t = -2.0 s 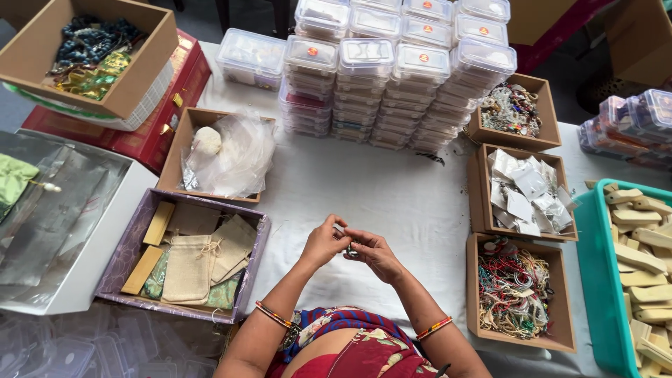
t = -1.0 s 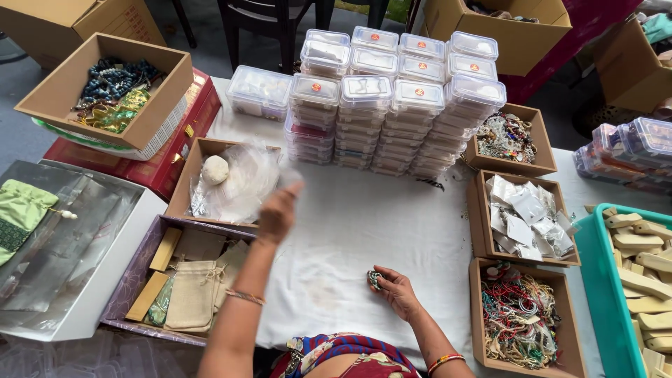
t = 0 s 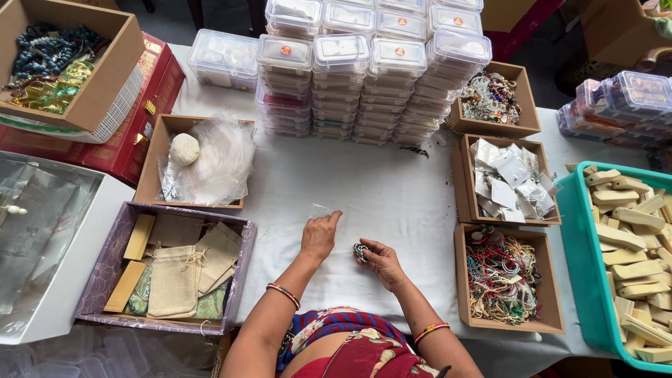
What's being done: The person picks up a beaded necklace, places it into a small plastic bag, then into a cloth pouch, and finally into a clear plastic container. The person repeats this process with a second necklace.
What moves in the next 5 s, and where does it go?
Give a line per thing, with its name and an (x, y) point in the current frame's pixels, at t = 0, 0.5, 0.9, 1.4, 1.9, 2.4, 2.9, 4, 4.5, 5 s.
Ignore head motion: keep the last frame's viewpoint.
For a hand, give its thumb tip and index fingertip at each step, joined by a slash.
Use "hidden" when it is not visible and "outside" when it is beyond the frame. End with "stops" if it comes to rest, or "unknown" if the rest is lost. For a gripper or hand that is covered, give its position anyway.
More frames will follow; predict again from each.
dark beaded necklace: (360, 252) (356, 244) (359, 244) (361, 243) (359, 247) (362, 247) (357, 245) (366, 236) hidden hidden
small clear plastic bag: (321, 213) (350, 229) (352, 234) stops
left hand: (330, 227)/(337, 215) (350, 237)/(350, 233) (352, 233)/(349, 231) (358, 265)/(365, 220) (364, 264)/(365, 222) (361, 263)/(364, 214) (363, 257)/(366, 219) (368, 247)/(360, 225) (373, 249)/(361, 226) (355, 235)/(357, 230)
right hand: (363, 249)/(359, 240) (355, 231)/(351, 233) (359, 234)/(355, 234) (360, 234)/(356, 237) (355, 235)/(356, 237) (358, 235)/(359, 237) (355, 236)/(353, 234) (354, 236)/(357, 232) (358, 235)/(360, 231) (363, 241)/(360, 224)

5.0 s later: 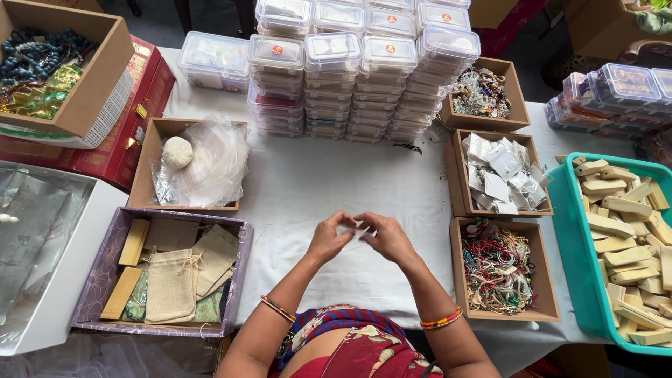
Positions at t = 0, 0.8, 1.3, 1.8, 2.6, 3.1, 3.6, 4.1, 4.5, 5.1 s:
dark beaded necklace: hidden (351, 245) (360, 245) (368, 244) (369, 246) (368, 246) hidden hidden hidden hidden
small clear plastic bag: (352, 231) (351, 241) (350, 247) (369, 238) (369, 241) (368, 242) (360, 239) hidden hidden hidden
beige cloth drawstring pouch: (170, 285) (170, 285) (170, 285) (169, 287) (296, 207) (317, 217) (345, 218) (349, 217) (347, 210) (353, 206)
left hand: (352, 230)/(354, 225) (344, 243)/(339, 241) (346, 250)/(341, 243) (210, 242)/(199, 241) (309, 230)/(307, 220) (333, 235)/(331, 226) (343, 232)/(348, 228) (343, 225)/(349, 221) (347, 230)/(354, 219) (351, 236)/(360, 225)
right hand: (361, 235)/(356, 219) (357, 244)/(361, 235) (352, 253)/(355, 239) (369, 239)/(373, 235) (368, 241)/(372, 236) (368, 241)/(368, 234) (361, 249)/(355, 239) (360, 251)/(358, 243) (353, 237)/(353, 233) (354, 237)/(354, 224)

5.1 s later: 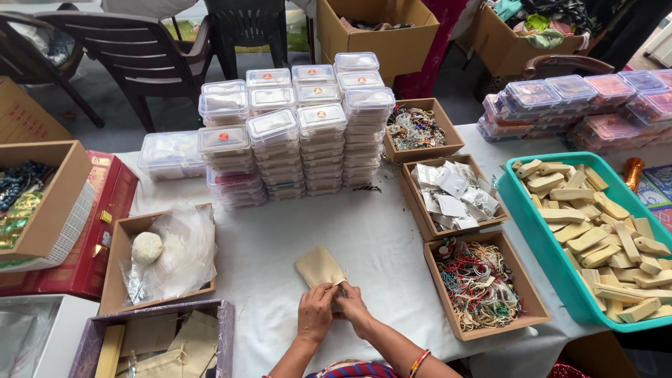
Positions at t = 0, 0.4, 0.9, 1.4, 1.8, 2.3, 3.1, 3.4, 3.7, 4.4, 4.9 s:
beige cloth drawstring pouch: (320, 270) (326, 270) (325, 273) (318, 270) (323, 272) (325, 275) (326, 273) (325, 271) (323, 270) (334, 286) (339, 299)
left hand: (329, 299)/(336, 285) (334, 303)/(342, 290) (333, 306)/(323, 292) (327, 303)/(323, 297) (325, 306)/(325, 299) (318, 304)/(321, 298) (327, 297)/(330, 291) (330, 299)/(330, 294) (329, 304)/(327, 288) (325, 312)/(332, 301) (334, 300)/(332, 288)
right hand: (335, 298)/(332, 284) (344, 295)/(354, 285) (347, 287)/(349, 278) (340, 277)/(333, 272) (348, 290)/(343, 279) (355, 289)/(352, 288) (342, 289)/(342, 285) (341, 295)/(337, 289) (342, 296)/(333, 284) (349, 305)/(342, 302) (348, 299)/(345, 295)

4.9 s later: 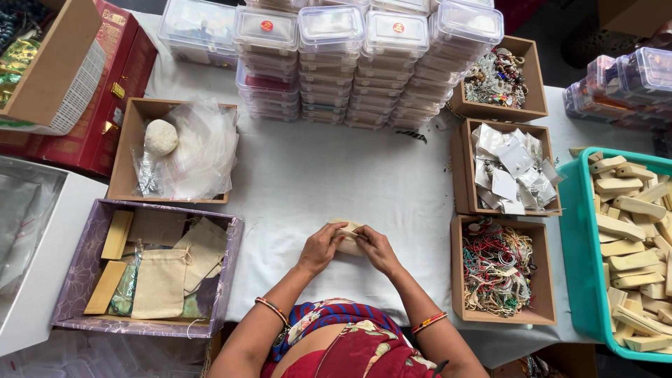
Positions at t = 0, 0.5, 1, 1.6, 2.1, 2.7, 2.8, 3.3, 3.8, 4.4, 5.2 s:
beige cloth drawstring pouch: (348, 237) (346, 232) (346, 233) (349, 240) (343, 252) (335, 235) (333, 236) (347, 223) (345, 224) stops
left hand: (343, 237)/(345, 225) (337, 225)/(336, 217) (338, 227)/(334, 219) (351, 233)/(348, 229) (349, 250)/(341, 242) (337, 224)/(337, 217) (336, 225)/(339, 217) (339, 217)/(340, 222) (335, 221)/(330, 210) (340, 235)/(341, 210) (334, 236)/(329, 226)
right hand: (356, 238)/(353, 234) (352, 228)/(350, 223) (351, 227)/(354, 224) (353, 236)/(355, 230) (349, 242)/(352, 238) (337, 251)/(342, 233) (338, 250)/(341, 235) (354, 226)/(363, 211) (354, 226)/(363, 207) (339, 240)/(355, 209) (346, 231)/(354, 223)

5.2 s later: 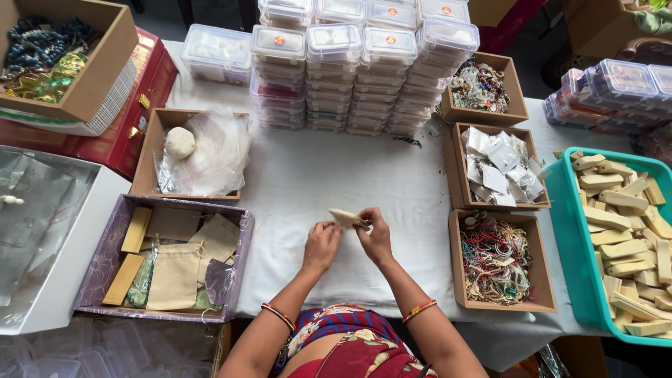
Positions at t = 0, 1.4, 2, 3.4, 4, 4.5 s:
left hand: (341, 231)/(337, 222) (329, 236)/(333, 223) (330, 238)/(329, 227) (349, 237)/(354, 227) (356, 230)/(359, 219) (345, 219)/(343, 209)
right hand: (353, 225)/(361, 217) (337, 239)/(344, 229) (338, 234)/(343, 227) (360, 225)/(362, 224) (368, 230)/(364, 213) (354, 223)/(355, 219)

